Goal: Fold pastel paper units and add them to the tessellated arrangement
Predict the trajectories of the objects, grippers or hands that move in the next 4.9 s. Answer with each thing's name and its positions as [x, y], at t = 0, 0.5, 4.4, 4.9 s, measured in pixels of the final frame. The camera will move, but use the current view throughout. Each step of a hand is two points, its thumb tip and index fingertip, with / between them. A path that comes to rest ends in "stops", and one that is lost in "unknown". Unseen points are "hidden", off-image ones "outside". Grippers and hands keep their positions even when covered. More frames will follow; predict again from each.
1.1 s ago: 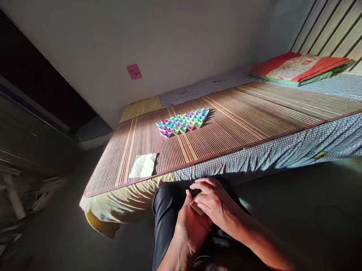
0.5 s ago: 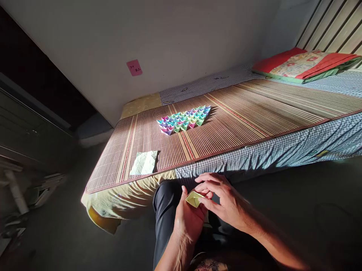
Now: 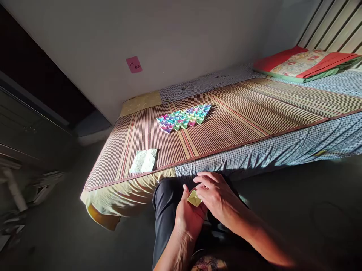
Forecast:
small yellow origami boat: [195, 198] [196, 200] [206, 119] [207, 118]
right hand: [198, 191]/[197, 197] [201, 193]/[201, 200] [205, 117]/[206, 117] [210, 133]/[208, 137]

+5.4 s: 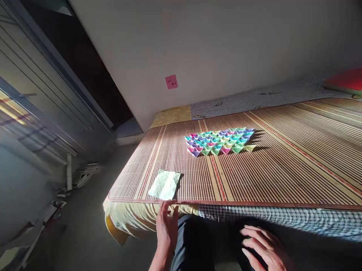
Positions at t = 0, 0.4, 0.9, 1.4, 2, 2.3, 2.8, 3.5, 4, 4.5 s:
pale yellow-green creased paper sheet: [165, 184] [164, 178] [169, 182] [169, 182] [172, 183] stops
left hand: [177, 206]/[176, 203] [158, 181]/[158, 181] [160, 184]/[158, 184] [182, 183]/[175, 177] [174, 185]/[173, 182] [173, 181]/[171, 181] [171, 186]/[172, 186] [173, 199]/[174, 187] [174, 191]/[173, 182] [169, 186]/[169, 181]
right hand: [247, 249]/[242, 244] [240, 245]/[235, 243] [237, 243]/[231, 242] [240, 239]/[232, 238] [242, 239]/[235, 238] [243, 240]/[237, 241] stops

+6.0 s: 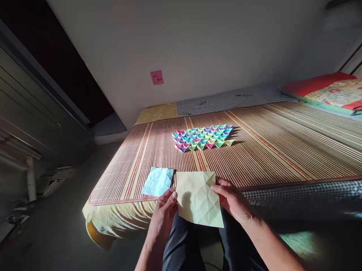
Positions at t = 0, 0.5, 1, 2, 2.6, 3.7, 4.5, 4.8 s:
pale yellow-green creased paper sheet: [199, 198] [203, 203] [199, 206] [199, 184] [201, 145] [189, 144] [192, 146] [194, 148]
left hand: [176, 192]/[181, 192] [187, 197]/[187, 201] [196, 212]/[193, 202] [196, 187]/[195, 196] [201, 143]/[200, 147] [188, 146]/[188, 149] [196, 150]/[194, 152] [188, 148]/[189, 149]
right hand: [211, 184]/[203, 182] [216, 200]/[222, 206] [216, 196]/[212, 195] [209, 187]/[209, 190] [207, 144]/[209, 148] [200, 148]/[200, 151] stops

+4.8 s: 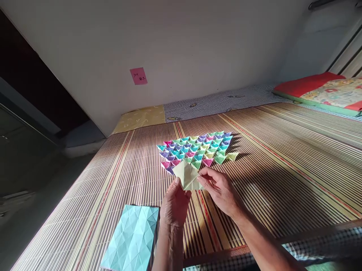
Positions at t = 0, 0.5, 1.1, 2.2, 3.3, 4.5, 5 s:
pale yellow-green creased paper sheet: [188, 176] [198, 182] [191, 181] [198, 180] [198, 187] [198, 191] [197, 186]
left hand: [180, 177]/[180, 176] [194, 184]/[189, 183] [197, 183]/[197, 182] [190, 180]/[189, 183] [187, 178]/[192, 179] [204, 189]/[198, 191] [203, 186]/[201, 182]
right hand: [198, 177]/[199, 182] [203, 176]/[197, 176] [199, 177]/[201, 182] [195, 178]/[200, 185] [202, 184]/[193, 182] [195, 178]/[196, 181] [199, 172]/[199, 178]

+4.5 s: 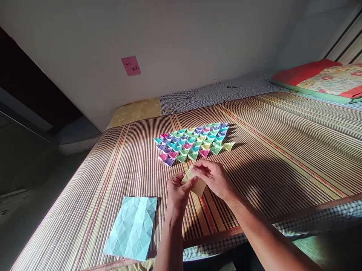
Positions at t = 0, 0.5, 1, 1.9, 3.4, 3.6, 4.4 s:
pale yellow-green creased paper sheet: [195, 181] [193, 176] [186, 173] [191, 181] stops
left hand: [200, 178]/[194, 181] [199, 176]/[197, 172] [191, 173]/[191, 171] [179, 170]/[189, 171] [190, 177]/[188, 177] [190, 178]/[190, 177] [188, 173]/[188, 179]
right hand: [192, 168]/[192, 171] [195, 162]/[195, 169] [194, 164]/[198, 175] [197, 167]/[202, 176] [193, 171]/[197, 179] stops

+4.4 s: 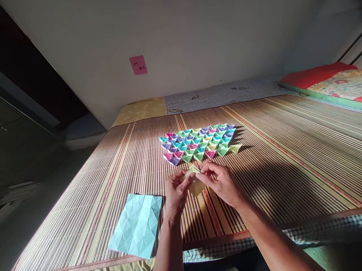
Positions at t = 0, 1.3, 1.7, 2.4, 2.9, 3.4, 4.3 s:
pale yellow-green creased paper sheet: [195, 181] [197, 183] [199, 185] [196, 180] [192, 179] [190, 176] [192, 180]
left hand: [195, 173]/[195, 179] [200, 174]/[196, 174] [201, 175]/[197, 180] [200, 177]/[195, 179] [194, 175]/[190, 177] [190, 170]/[185, 165] [193, 173]/[193, 170]

